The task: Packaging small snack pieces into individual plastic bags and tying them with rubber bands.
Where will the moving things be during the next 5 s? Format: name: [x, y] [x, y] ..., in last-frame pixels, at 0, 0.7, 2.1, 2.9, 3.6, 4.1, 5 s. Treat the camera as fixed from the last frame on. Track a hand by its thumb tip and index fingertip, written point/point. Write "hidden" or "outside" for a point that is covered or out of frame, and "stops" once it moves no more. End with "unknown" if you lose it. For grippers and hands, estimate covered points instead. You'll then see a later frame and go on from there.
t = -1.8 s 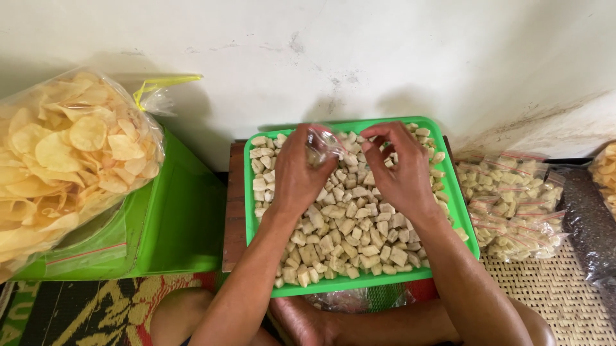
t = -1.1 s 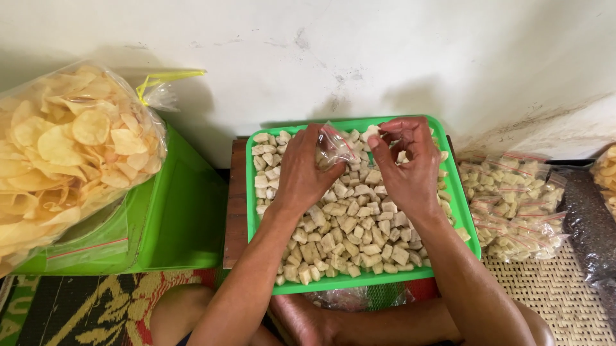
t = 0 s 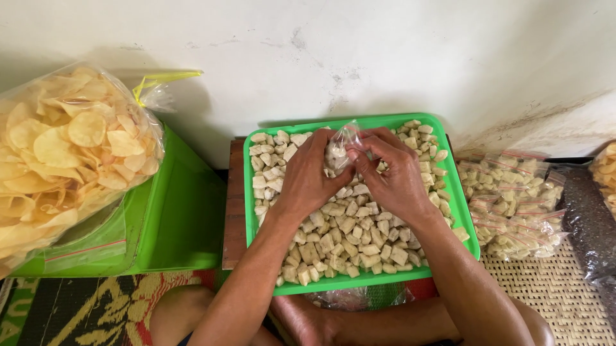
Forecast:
left hand: [355, 171]/[339, 142] [352, 170]/[340, 144] [353, 160]/[338, 148] [353, 165]/[340, 150] [333, 137]/[339, 138] [331, 136]/[338, 140] [343, 145]/[340, 123]
right hand: [351, 147]/[349, 152] [353, 154]/[342, 155] [384, 136]/[378, 124] [338, 161]/[334, 139] [353, 146]/[352, 138] [343, 160]/[340, 156] [358, 145]/[355, 145]

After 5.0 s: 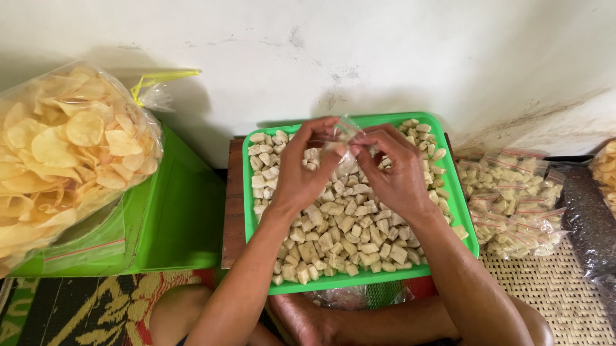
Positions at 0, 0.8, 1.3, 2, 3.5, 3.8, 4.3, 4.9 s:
small clear zip bag with red seal: [343, 144] [334, 143] [329, 141] [335, 146] [332, 152] [348, 154] [337, 154] [345, 152]
left hand: [342, 145]/[339, 123] [345, 151]/[333, 120] [340, 150]/[327, 116] [343, 157]/[336, 125] [353, 164]/[342, 128] [342, 143]/[345, 128] [327, 133]/[338, 140] [335, 136]/[338, 137]
right hand: [357, 145]/[354, 145] [364, 139]/[355, 123] [348, 165]/[350, 153] [353, 143]/[359, 118] [340, 155]/[337, 141] [365, 133]/[355, 135] [345, 153]/[344, 149] [361, 138]/[360, 137]

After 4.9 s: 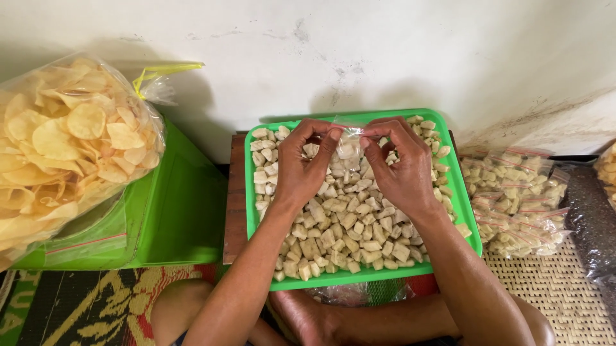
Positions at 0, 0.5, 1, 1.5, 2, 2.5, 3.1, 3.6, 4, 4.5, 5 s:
small clear zip bag with red seal: [347, 149] [341, 150] [330, 134] [322, 134] [326, 134] [335, 139] [345, 145] [343, 148] [340, 144] [348, 148] [345, 152]
left hand: [338, 133]/[340, 134] [362, 166]/[343, 130] [341, 146]/[325, 120] [331, 145]/[324, 117] [336, 143]/[325, 116] [341, 152]/[338, 122] [349, 149]/[340, 117] [331, 128]/[331, 130] [329, 129]/[329, 128] [335, 132]/[332, 130] [342, 137]/[339, 133]
right hand: [364, 135]/[363, 134] [354, 145]/[351, 136] [379, 130]/[375, 114] [335, 181]/[340, 173] [338, 184]/[340, 174] [358, 140]/[366, 135] [363, 133]/[353, 130] [360, 134]/[357, 135] [362, 135]/[372, 116] [367, 131]/[368, 134] [363, 135]/[362, 139]

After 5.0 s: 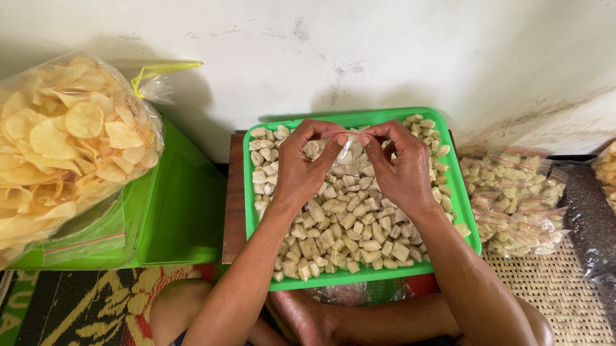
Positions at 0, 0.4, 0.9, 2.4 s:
left hand: [344, 137]/[341, 132] [344, 139]/[344, 137] [339, 135]/[345, 136] [322, 133]/[325, 130]

